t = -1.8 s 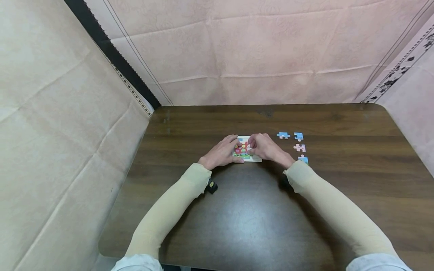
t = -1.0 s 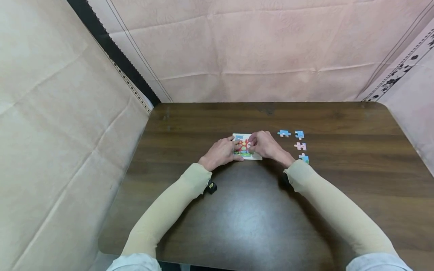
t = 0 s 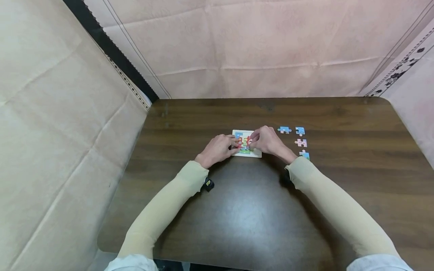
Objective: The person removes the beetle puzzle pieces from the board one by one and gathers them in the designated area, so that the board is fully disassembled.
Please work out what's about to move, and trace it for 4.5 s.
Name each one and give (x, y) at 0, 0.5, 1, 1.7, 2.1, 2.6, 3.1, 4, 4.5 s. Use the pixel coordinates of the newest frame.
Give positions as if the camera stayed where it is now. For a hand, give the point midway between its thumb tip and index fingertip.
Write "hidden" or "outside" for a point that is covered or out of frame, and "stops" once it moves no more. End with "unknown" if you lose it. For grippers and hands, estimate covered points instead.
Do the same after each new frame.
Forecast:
red and yellow puzzle piece: (248, 141) (247, 141) (247, 141) (247, 142) (250, 142) (265, 140) (280, 140) (286, 140) (286, 141)
left hand: (238, 149) (237, 146) (239, 138) (236, 148) stops
right hand: (248, 144) (249, 144) (248, 144) (248, 144) (251, 144) (266, 142) (280, 142) (287, 143) (285, 141)

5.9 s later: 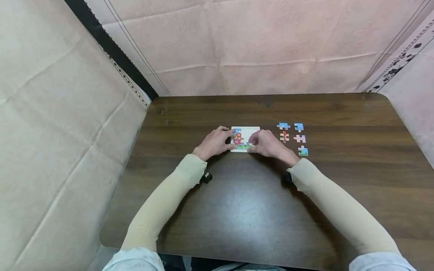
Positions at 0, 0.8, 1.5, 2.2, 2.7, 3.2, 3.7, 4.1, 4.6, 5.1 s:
green puzzle piece: (245, 146) (246, 146) (246, 146) (252, 144) (261, 146) (277, 148) (284, 149) stops
right hand: (247, 147) (247, 147) (246, 146) (254, 145) (264, 146) (279, 149) (286, 150) (286, 150) (286, 150) (281, 138)

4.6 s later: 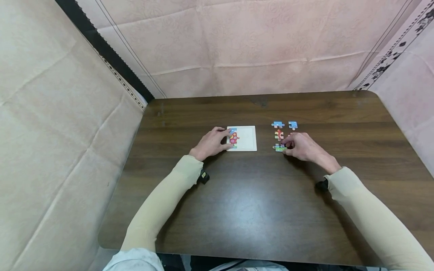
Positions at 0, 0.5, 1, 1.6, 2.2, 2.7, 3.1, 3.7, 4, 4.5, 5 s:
blue corner puzzle piece: (233, 131) (233, 131) (233, 131) (233, 131) (232, 131) (233, 130) (237, 128) (255, 124) (260, 123) (263, 125) (263, 126)
right hand: (281, 148) (276, 136) (251, 133) (235, 135) (234, 133) (234, 130) (238, 127) (256, 124) (261, 123) stops

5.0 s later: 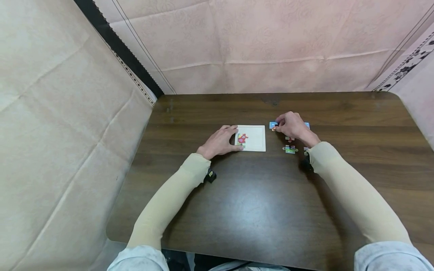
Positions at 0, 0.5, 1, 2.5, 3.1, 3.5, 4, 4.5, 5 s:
red and orange puzzle piece: (243, 136) (243, 136) (243, 136) (243, 137) (243, 137) (243, 137) (247, 136) (258, 135) (271, 134)
right hand: (273, 126) (272, 125) (261, 129) (244, 137) (243, 137) (242, 138) (247, 137) (258, 136) (271, 136)

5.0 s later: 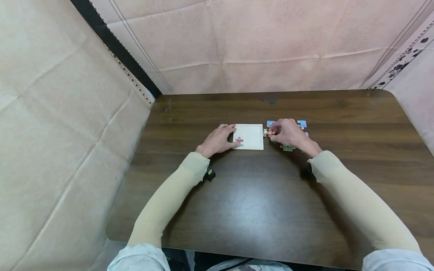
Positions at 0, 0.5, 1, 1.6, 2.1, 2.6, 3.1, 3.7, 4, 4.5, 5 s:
pink and green puzzle piece: (239, 142) (239, 142) (239, 142) (239, 142) (239, 142) (239, 142) (239, 142) (239, 142) (239, 142) (241, 142) (251, 142)
right hand: (269, 135) (273, 136) (272, 136) (272, 136) (268, 134) (252, 138) (240, 142) (240, 142) (239, 143) (242, 142) (253, 142)

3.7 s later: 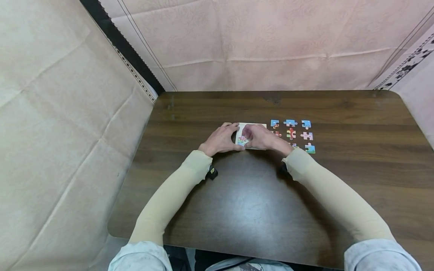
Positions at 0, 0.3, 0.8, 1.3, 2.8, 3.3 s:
pink and green puzzle piece: (242, 141) (242, 141) (244, 141) (254, 141) (274, 147) hidden
right hand: (243, 141) (242, 141) (245, 141) (256, 142) (275, 148) unknown

